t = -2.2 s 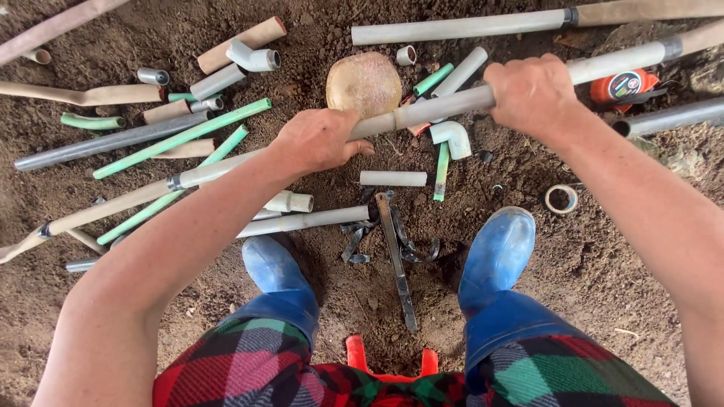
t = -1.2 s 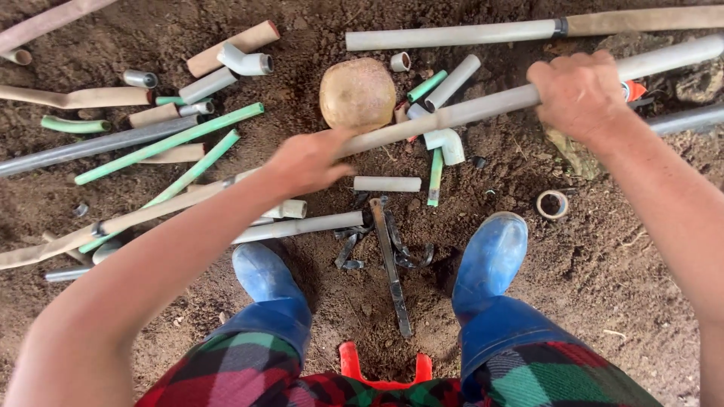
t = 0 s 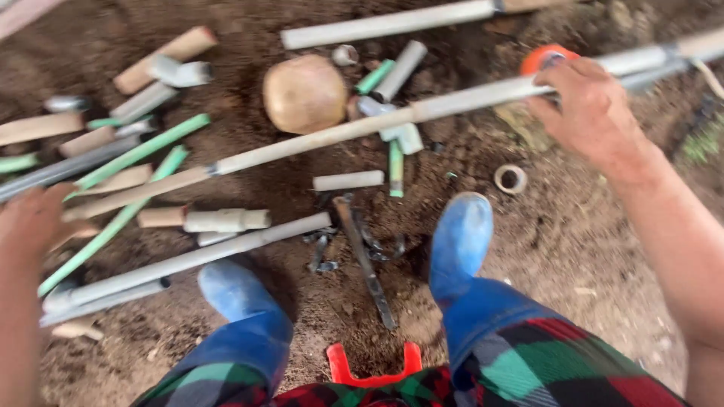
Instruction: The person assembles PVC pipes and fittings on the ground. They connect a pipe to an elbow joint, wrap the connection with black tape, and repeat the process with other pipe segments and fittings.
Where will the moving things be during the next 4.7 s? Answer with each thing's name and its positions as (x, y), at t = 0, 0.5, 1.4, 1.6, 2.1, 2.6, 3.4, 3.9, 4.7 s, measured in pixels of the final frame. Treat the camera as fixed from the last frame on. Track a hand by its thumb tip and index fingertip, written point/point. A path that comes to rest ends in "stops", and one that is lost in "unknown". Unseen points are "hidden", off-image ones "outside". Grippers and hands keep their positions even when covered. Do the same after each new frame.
roll of black tape: (510, 179) (510, 173) (437, 170) (447, 175) (450, 182) (448, 189) (452, 189) (436, 175) (424, 171)
left hand: (93, 227)/(75, 184) (158, 156)/(153, 123) (441, 160)/(443, 145) (446, 164)/(449, 150) (451, 170)/(453, 159) (450, 178)/(452, 168) (460, 179)/(465, 165) (423, 169)/(432, 152) (438, 170)/(430, 168)
right hand: (527, 105)/(536, 91) (517, 194)/(507, 181) (512, 153)/(497, 135) (485, 165)/(469, 143) (465, 155)/(462, 149) (472, 161)/(457, 161) (466, 142)/(463, 141) (453, 160)/(453, 161) (436, 152)/(432, 153)

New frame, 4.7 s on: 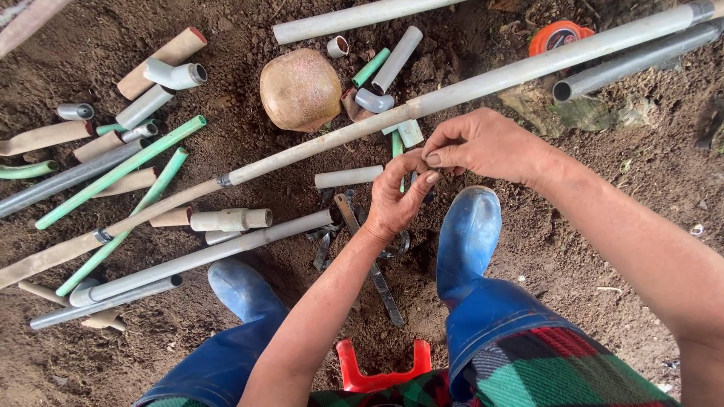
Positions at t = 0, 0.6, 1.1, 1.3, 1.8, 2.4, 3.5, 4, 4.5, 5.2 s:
roll of black tape: (420, 176) (411, 159) (413, 142) (412, 141) (414, 139) (422, 133) (417, 148) (416, 145) (408, 131) (393, 80)
left hand: (434, 175)/(427, 173) (403, 130)/(398, 130) (406, 112)/(396, 117) (406, 112)/(397, 115) (400, 110)/(401, 108) (417, 130)/(410, 120) (425, 131)/(411, 132) (418, 137)/(426, 152) (413, 151)/(418, 148) (395, 65)/(389, 68)
right hand: (428, 159)/(424, 160) (425, 100)/(415, 90) (400, 99)/(402, 104) (400, 99)/(401, 100) (397, 103)/(402, 109) (402, 90)/(403, 97) (405, 110)/(405, 116) (417, 123)/(404, 116) (413, 124)/(408, 116) (421, 120)/(411, 104)

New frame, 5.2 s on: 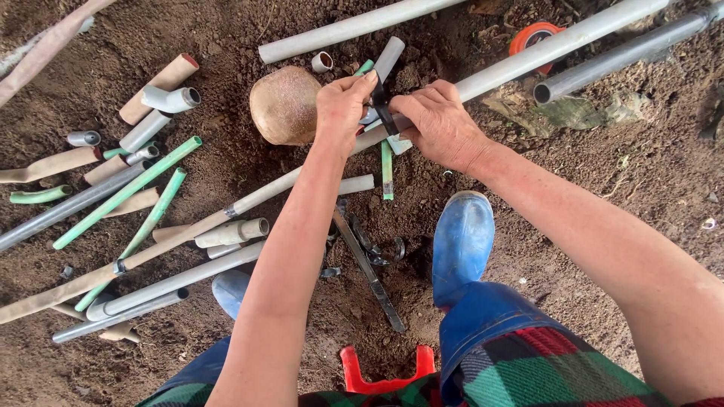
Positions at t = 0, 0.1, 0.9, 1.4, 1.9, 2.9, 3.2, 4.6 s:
long joined PVC pipe and hose assembly: (364, 140) (364, 140) (352, 147) (352, 145) (341, 150) (355, 144) stops
roll of black tape: (377, 90) (377, 93) (390, 149) (397, 139) (385, 118) (380, 168) (380, 150) (398, 136)
left hand: (377, 76)/(372, 79) (379, 79)/(374, 84) (402, 147)/(398, 141) (406, 152)/(406, 157) (397, 131)/(403, 129) (396, 166)/(386, 161) (401, 143)/(385, 131) (401, 139)/(404, 129)
right hand: (407, 127)/(394, 113) (403, 135)/(387, 113) (402, 139)/(387, 126) (407, 128)/(385, 122) (419, 117)/(389, 128) (405, 121)/(385, 118) (406, 130)/(384, 120) (407, 129)/(384, 118)

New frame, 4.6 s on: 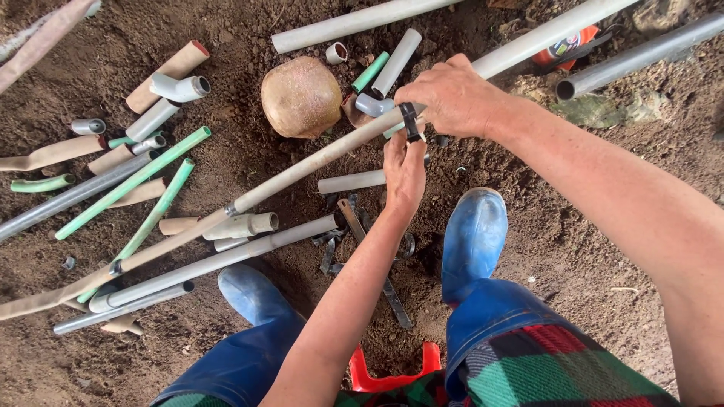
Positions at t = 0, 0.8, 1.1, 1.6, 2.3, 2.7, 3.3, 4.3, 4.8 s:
long joined PVC pipe and hose assembly: (364, 133) (365, 147) (361, 150) (366, 147) (374, 126) (376, 123) (380, 120) stops
roll of black tape: (412, 130) (417, 158) (407, 151) (408, 169) (373, 151) (375, 150) (377, 144) (416, 156) (425, 160)
left hand: (416, 132)/(417, 123) (406, 140)/(414, 131) (403, 146)/(416, 157) (419, 158)/(427, 165) (369, 134)/(385, 138) (369, 136)/(385, 140) (372, 133)/(386, 137) (428, 144)/(423, 143) (443, 152)/(437, 149)
right hand: (420, 122)/(398, 111) (413, 140)/(410, 119) (409, 139)/(411, 121) (406, 137)/(415, 128) (433, 121)/(438, 120) (409, 122)/(409, 118) (412, 115)/(412, 116) (437, 143)/(432, 134) (468, 130)/(457, 138)

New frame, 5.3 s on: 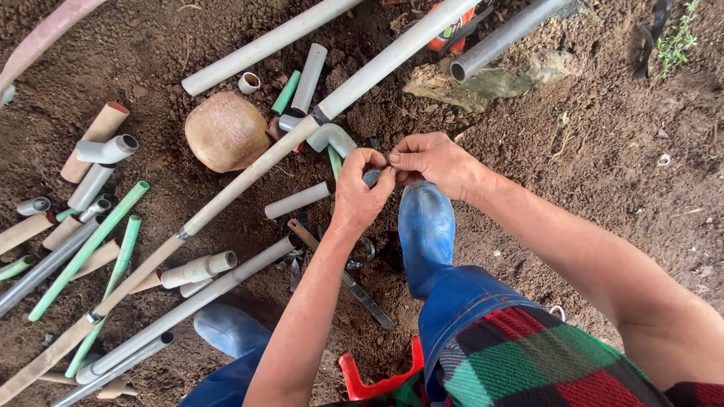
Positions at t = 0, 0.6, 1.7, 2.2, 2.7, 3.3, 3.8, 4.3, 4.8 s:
long joined PVC pipe and hose assembly: (291, 139) (291, 139) (270, 179) (191, 241) (115, 290) (229, 202) (269, 140) (310, 130) (311, 132)
roll of black tape: (374, 176) (454, 139) stops
left hand: (391, 169)/(381, 163) (394, 186)/(385, 173) (161, 277)/(157, 258) (147, 290)/(145, 278) (14, 391)/(3, 389) (93, 332)/(83, 325) (153, 260)/(116, 221) (150, 257)/(141, 253) (107, 286)/(86, 269)
right hand: (386, 158)/(390, 160) (476, 130)/(473, 122) unknown

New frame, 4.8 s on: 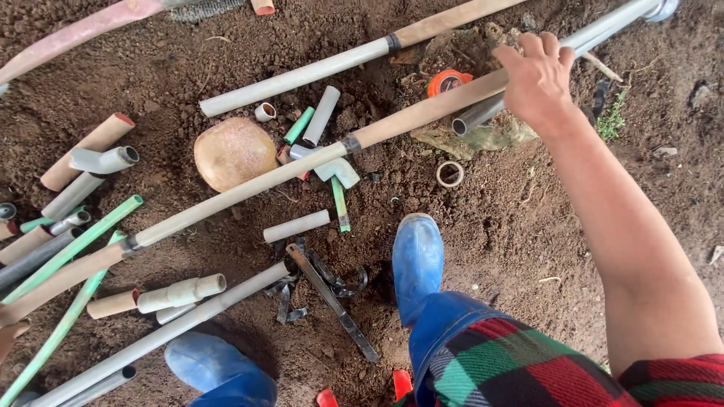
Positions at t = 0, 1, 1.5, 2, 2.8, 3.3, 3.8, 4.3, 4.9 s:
long joined PVC pipe and hose assembly: (317, 158) (312, 170) (305, 175) (326, 286) (326, 286) (272, 208) (260, 200) (242, 186) (257, 178)
left hand: (51, 309)/(29, 287) (118, 296)/(118, 290) (121, 294)/(91, 258) outside/(180, 363) outside/(295, 364) outside/(166, 372) outside/(119, 386) outside/(103, 380) (179, 390)/(140, 357)
right hand: (518, 89)/(492, 56) (508, 91)/(493, 60) (524, 121)/(527, 79) (566, 130)/(550, 101) (439, 168)/(445, 159) (346, 166)/(333, 155) (387, 159)/(382, 158) (393, 122)/(369, 127) (398, 117)/(379, 113)

